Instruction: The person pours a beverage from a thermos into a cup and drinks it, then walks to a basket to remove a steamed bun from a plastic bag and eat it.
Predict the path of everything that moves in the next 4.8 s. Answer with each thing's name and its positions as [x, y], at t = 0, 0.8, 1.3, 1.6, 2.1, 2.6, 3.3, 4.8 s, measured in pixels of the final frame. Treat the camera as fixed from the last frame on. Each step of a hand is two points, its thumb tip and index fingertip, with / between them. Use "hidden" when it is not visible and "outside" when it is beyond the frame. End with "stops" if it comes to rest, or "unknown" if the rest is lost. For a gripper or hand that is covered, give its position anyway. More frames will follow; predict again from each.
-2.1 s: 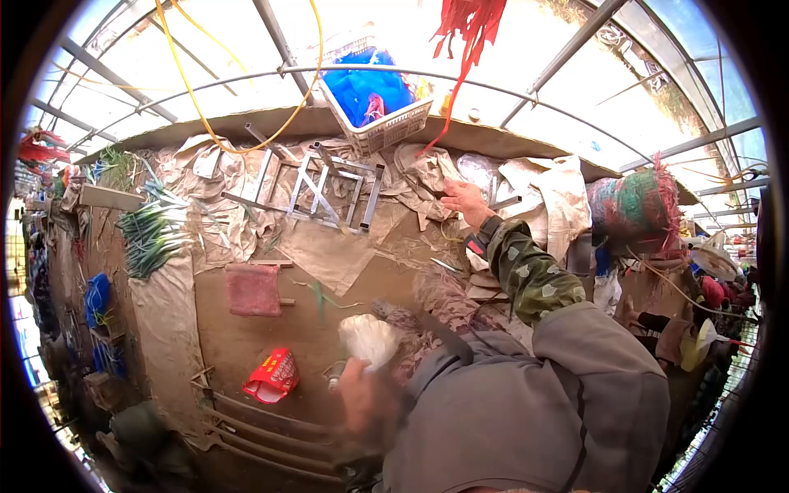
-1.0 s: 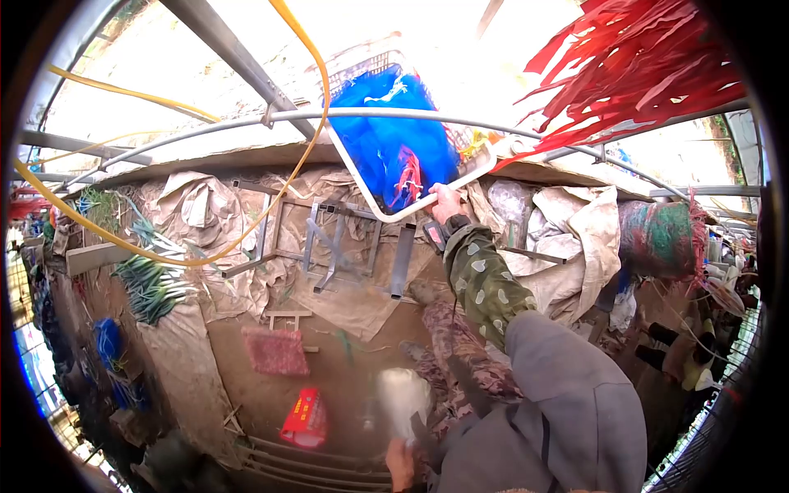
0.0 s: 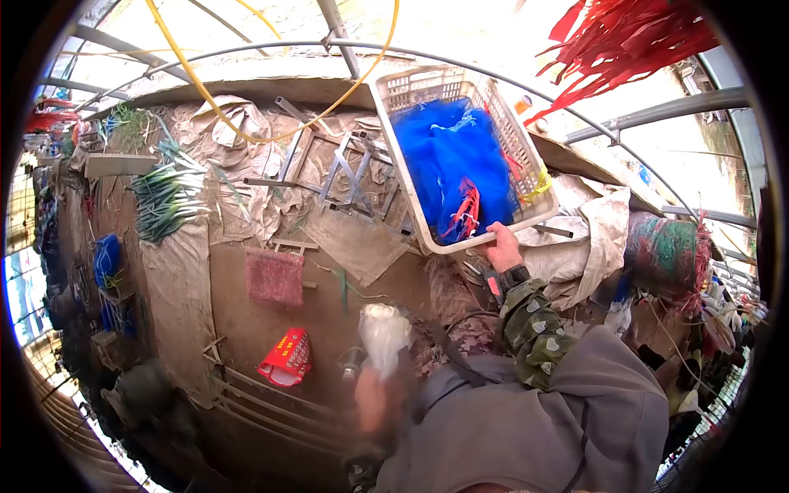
white plastic basket: [462, 160] [434, 275] [359, 289] [336, 318] [353, 389] [379, 415] [414, 388] [436, 336]
clear plastic bag of buns: [383, 335] [343, 412] [364, 424] [408, 426] [459, 416] [459, 408] [463, 356] [424, 385]
blue mesh bags with red drawstrings: [454, 166] [432, 298] [358, 311] [334, 332] [349, 400] [369, 425] [412, 394] [440, 339]
left hand: [391, 380]/[385, 375] [359, 432]/[356, 429] [385, 447]/[383, 448] [424, 441]/[424, 443] [476, 421]/[479, 421] [481, 410]/[486, 407] [474, 351]/[477, 344] [412, 380]/[415, 382]
right hand: [491, 225]/[489, 227] [470, 365]/[468, 363] [427, 358]/[428, 359] [375, 359]/[378, 347] [333, 426]/[338, 418] [331, 441]/[333, 436] [384, 416]/[382, 412] [392, 363]/[393, 359]

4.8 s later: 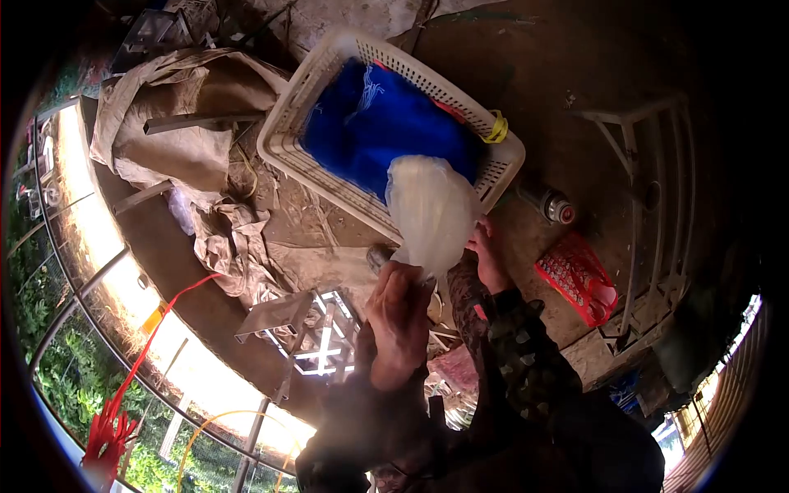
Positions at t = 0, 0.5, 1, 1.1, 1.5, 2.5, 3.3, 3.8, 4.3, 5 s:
white plastic basket: [390, 133] [388, 149] stops
clear plastic bag of buns: [432, 210] [393, 203] [390, 241] [398, 245] [411, 237] [417, 234] [414, 230] [412, 240] [409, 239] [407, 234]
steamed bun with filling: hidden hidden hidden hidden hidden hidden [409, 233] [412, 194] [424, 183] [448, 226]
blue mesh bags with red drawstrings: [385, 129] [369, 145] stops
left hand: [423, 285]/[420, 278] [443, 245]/[436, 239] [445, 243]/[446, 236] [449, 244]/[450, 235] [431, 253]/[430, 244] [394, 223]/[388, 222] [387, 225]/[380, 232] [388, 225]/[380, 234] [379, 221]/[373, 231] [367, 229]/[363, 237]
right hand: [472, 222]/[469, 212] [445, 223]/[442, 209] [439, 245]/[435, 226] [440, 246]/[437, 229] [436, 248]/[438, 238] [405, 232]/[399, 220] [436, 233]/[440, 229] [412, 197]/[419, 186] [426, 187]/[430, 180] [465, 228]/[459, 213]

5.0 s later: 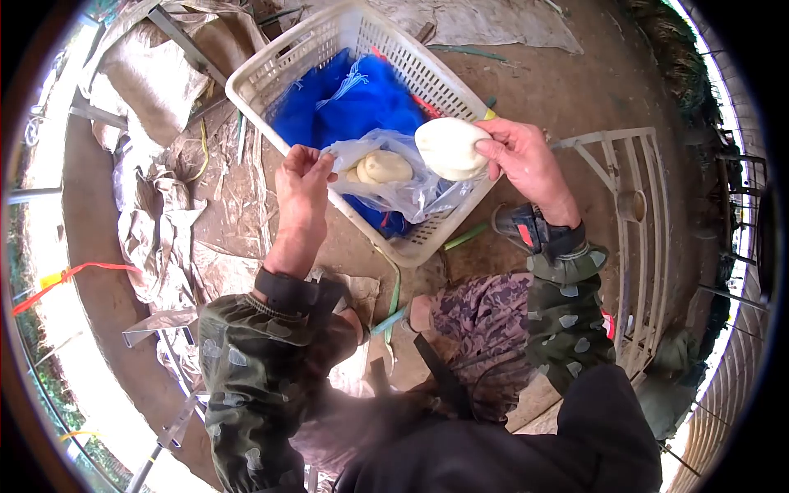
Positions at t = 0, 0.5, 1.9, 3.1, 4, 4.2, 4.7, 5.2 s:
clear plastic bag of buns: [387, 173] [389, 170] [329, 120] stops
steamed bun with filling: [452, 148] [468, 152] [454, 164] [569, 415] [536, 347] [506, 252] [448, 202] [481, 187]
left hand: [333, 153]/[325, 164] [361, 175]/[352, 181] [372, 157]/[403, 167] outside/[528, 289] [509, 339]/[487, 215] [444, 248]/[452, 196] [355, 193]/[412, 167] [392, 187]/[397, 152]
right hand: [479, 143]/[467, 133] [496, 144]/[483, 135] [499, 163]/[480, 140] [601, 432]/[591, 401] [538, 279]/[468, 195] [575, 225]/[444, 179] [542, 207]/[422, 166] [593, 207]/[436, 144]

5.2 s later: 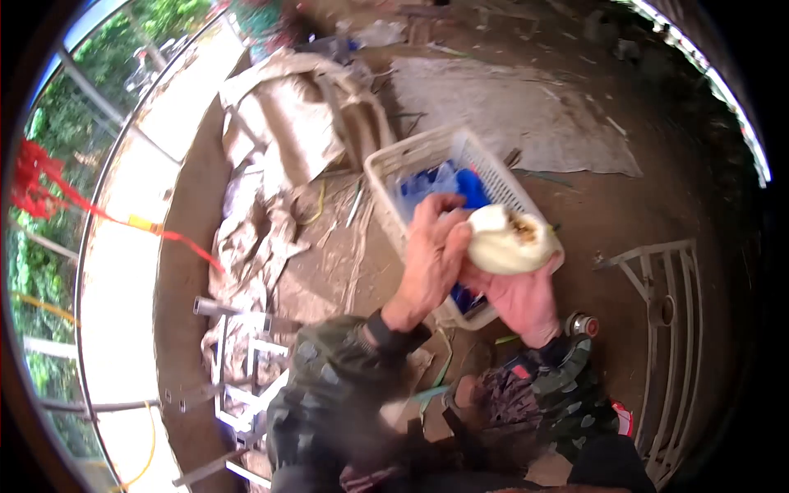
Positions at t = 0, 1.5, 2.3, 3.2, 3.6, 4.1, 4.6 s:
steamed bun with filling: [509, 240] [515, 224] [564, 207] [567, 212] [600, 207] [601, 209] [592, 215]
long knife with wooden handle: hidden [256, 404] [282, 390] [270, 384] [314, 238] [555, 205] [536, 196]
left hand: [470, 227]/[474, 218] [300, 365]/[315, 366] [314, 381]/[323, 374] [313, 370]/[324, 363] [381, 302]/[380, 301] [513, 241]/[509, 253] [529, 246]/[518, 240]
right hand: [563, 249]/[493, 221] [555, 247]/[511, 206] [610, 226]/[556, 191] [615, 230]/[563, 194] [639, 233]/[594, 192] [638, 235]/[594, 194] [631, 236]/[581, 197]

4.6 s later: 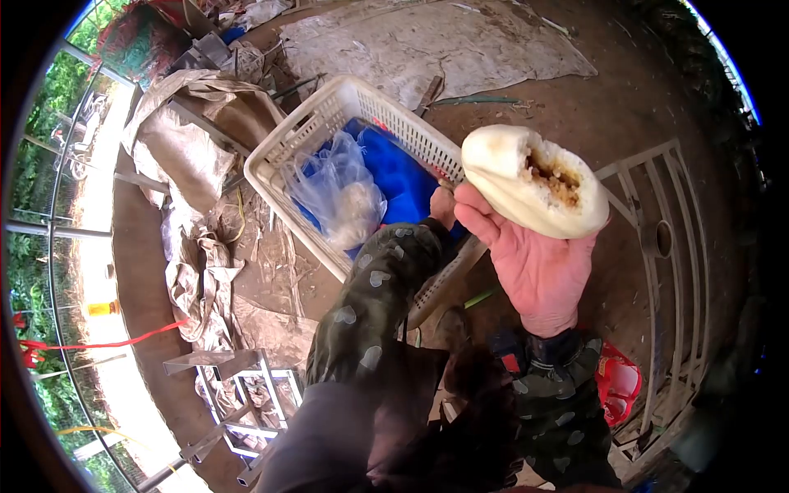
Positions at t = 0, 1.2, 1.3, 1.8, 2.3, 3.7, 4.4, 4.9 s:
steamed bun with filling: [535, 181] [514, 158] [518, 155] [501, 164] [517, 401] outside outside outside
long knife with wooden handle: [425, 170] [383, 170] [383, 170] hidden hidden hidden hidden hidden
blue mesh bags with red drawstrings: [397, 179] [381, 217] [380, 217] [394, 207] stops
left hand: [473, 196]/[458, 190] [402, 245]/[385, 233] [402, 244]/[385, 233] [432, 260]/[428, 225] [420, 388]/[424, 351] [389, 363]/[380, 330] [377, 356]/[376, 325] [361, 364]/[372, 339]
right hand: [616, 210]/[510, 150] [589, 184]/[492, 131] [593, 180]/[495, 131] [597, 186]/[485, 137] [651, 373]/[460, 299] outside outside [592, 475]/[355, 406]

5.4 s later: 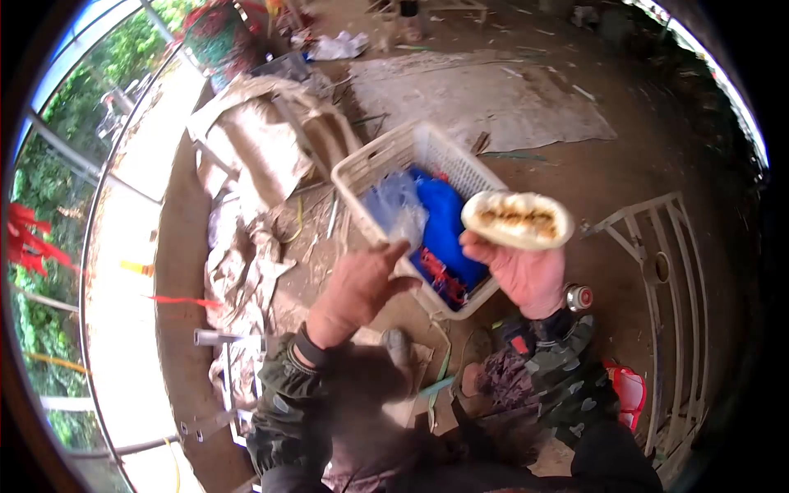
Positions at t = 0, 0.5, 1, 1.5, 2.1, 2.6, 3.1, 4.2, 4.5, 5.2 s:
steamed bun with filling: [517, 219] [496, 219] [463, 218] [433, 228] [441, 245] [424, 241] [433, 246] [675, 469] [683, 441] hidden
metal stool frame: [234, 382] [234, 382] [234, 382] [262, 400] [262, 392] [234, 351] [233, 346] [233, 346] [233, 346] hidden
left hand: [418, 284]/[407, 241] [273, 420]/[253, 414] [229, 469]/[211, 470] [264, 430]/[276, 426] [263, 413]/[269, 414] [231, 372]/[239, 372] [244, 384]/[244, 381] [398, 428]/[397, 388] [467, 417]/[471, 387] [628, 447]/[636, 435]
right hand: [561, 210]/[490, 195] [525, 228]/[478, 202] [488, 231]/[453, 205] [459, 236]/[424, 216] [469, 242]/[433, 231] [455, 234]/[419, 230] [469, 241]/[426, 232] unknown

